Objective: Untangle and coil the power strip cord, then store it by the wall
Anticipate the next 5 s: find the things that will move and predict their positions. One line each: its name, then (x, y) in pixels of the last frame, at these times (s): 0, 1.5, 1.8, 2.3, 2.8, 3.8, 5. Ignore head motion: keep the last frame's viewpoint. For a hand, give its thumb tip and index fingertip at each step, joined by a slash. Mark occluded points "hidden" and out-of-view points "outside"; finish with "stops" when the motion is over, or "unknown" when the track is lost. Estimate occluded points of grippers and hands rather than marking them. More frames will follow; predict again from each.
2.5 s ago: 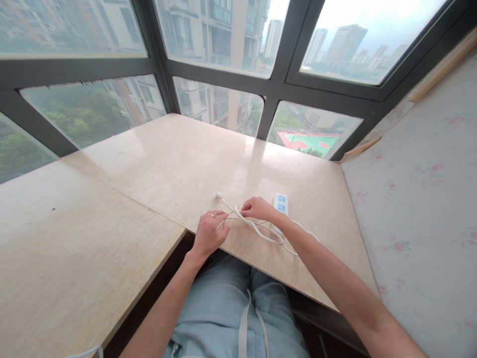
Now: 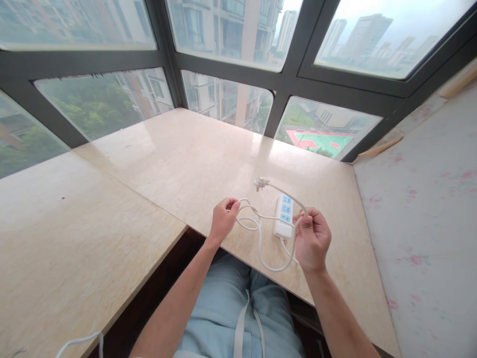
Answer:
white power strip with cord: (285, 216) (279, 217) (279, 219) (275, 220) (272, 216) (271, 218) (275, 213)
left hand: (239, 202)/(241, 206) (213, 193)/(211, 190) (218, 196)/(216, 192) (227, 202)/(224, 187) (235, 206)/(237, 191) (245, 211)/(248, 195) (237, 196)/(229, 184)
right hand: (303, 214)/(301, 218) (460, 219)/outside (397, 212)/(391, 215) (356, 199)/(353, 205) (293, 175)/(292, 180) (267, 191)/(258, 194) (255, 207)/(254, 202)

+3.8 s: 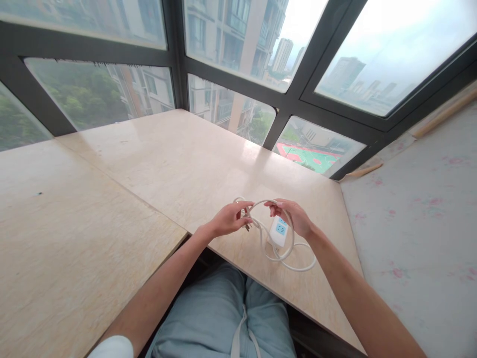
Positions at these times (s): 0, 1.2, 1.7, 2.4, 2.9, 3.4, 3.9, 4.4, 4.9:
white power strip with cord: (279, 230) (282, 225) (285, 214) (281, 226) (283, 223) (283, 223) (285, 223) (293, 223) (294, 223)
left hand: (252, 221)/(256, 205) (246, 205)/(235, 192) (234, 202)/(223, 194) (237, 210)/(235, 205) (198, 199)/(194, 193) (200, 189)/(197, 182) (172, 168)/(173, 162) (190, 180)/(190, 173) (211, 182)/(212, 182)
right hand: (277, 203)/(267, 205) (262, 217)/(261, 212) (263, 216)/(260, 219) (289, 205)/(287, 211) (311, 206)/(310, 214) (299, 218)/(300, 222) (312, 220)/(309, 225) (332, 218)/(331, 219) (323, 228)/(318, 229)

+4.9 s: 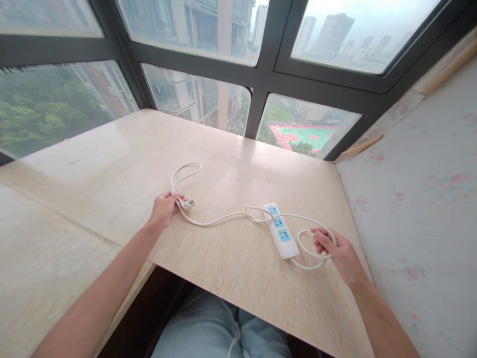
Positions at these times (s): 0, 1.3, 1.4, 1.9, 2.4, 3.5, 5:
white power strip with cord: (281, 231) (283, 229) (283, 229) (288, 238) (288, 232) stops
left hand: (180, 195)/(180, 195) (246, 219)/(244, 217) (244, 219)/(244, 217) (245, 216)/(245, 211) (227, 207)/(220, 206) (228, 211)/(230, 201) (206, 199)/(208, 214)
right hand: (316, 233)/(312, 231) (310, 288)/(308, 292) (312, 288)/(309, 292) (265, 217)/(263, 213) (272, 203)/(273, 206) (378, 206)/(356, 195) (386, 175)/(388, 174)

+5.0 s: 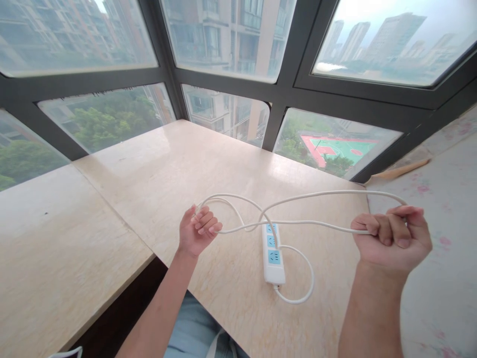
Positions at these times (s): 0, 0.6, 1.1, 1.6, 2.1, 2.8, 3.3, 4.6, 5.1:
white power strip with cord: (273, 253) (274, 251) (275, 252) (276, 253) (272, 254) (257, 242) hidden (247, 270) (194, 167)
left hand: (199, 205)/(199, 220) (203, 218)/(206, 218) (217, 237)/(215, 228) unknown
right hand: (410, 212)/(410, 212) (375, 206)/(361, 204) (328, 198)/(318, 204) (327, 208)/(311, 215) (364, 210)/(349, 213) (432, 262)/(404, 273) unknown

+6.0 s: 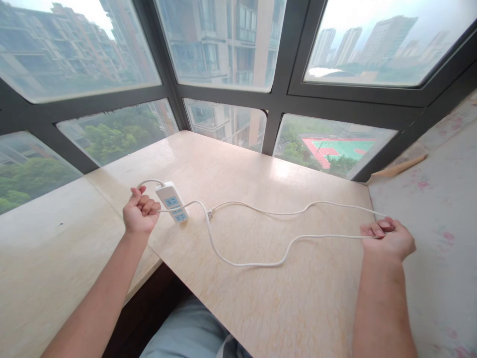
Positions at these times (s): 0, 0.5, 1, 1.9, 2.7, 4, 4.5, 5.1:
white power strip with cord: (173, 203) (166, 203) (170, 210) (170, 210) (136, 210) (165, 218) (160, 229) (169, 229)
left hand: (137, 187)/(144, 189) (131, 199)/(134, 200) (136, 216)/(138, 215) (159, 222)/(161, 207) (150, 215)/(142, 200) (182, 244)/(187, 228) (198, 234)/(196, 229) (208, 223)/(209, 225)
right hand: (384, 220)/(391, 223) (353, 219)/(361, 224) unknown

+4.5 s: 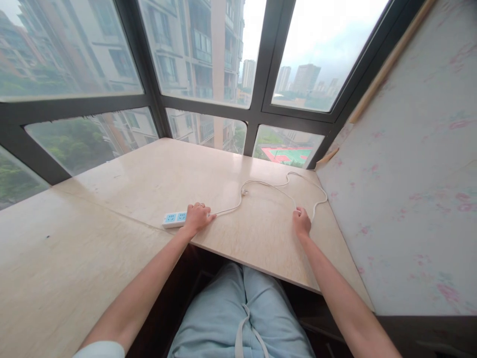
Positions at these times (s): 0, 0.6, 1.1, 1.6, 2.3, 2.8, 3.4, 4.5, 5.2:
white power strip with cord: (177, 219) (188, 216) (186, 216) (188, 212) (203, 204) (209, 205) (244, 199) (251, 209) (271, 217)
left hand: (215, 215)/(210, 214) (220, 207)/(219, 210) (218, 206)/(216, 197) (221, 213)/(223, 204) (218, 226)/(231, 222) (229, 227)/(215, 213) (232, 225)/(236, 208) (222, 220)/(233, 213) (239, 217)/(252, 218)
right hand: (297, 213)/(296, 208) (244, 238)/(241, 237) (244, 235)/(236, 234) (262, 237)/(256, 235) (272, 225)/(274, 218) (267, 236)/(263, 221) (287, 220)/(291, 215) (305, 209)/(308, 206) (314, 162)/(311, 155)

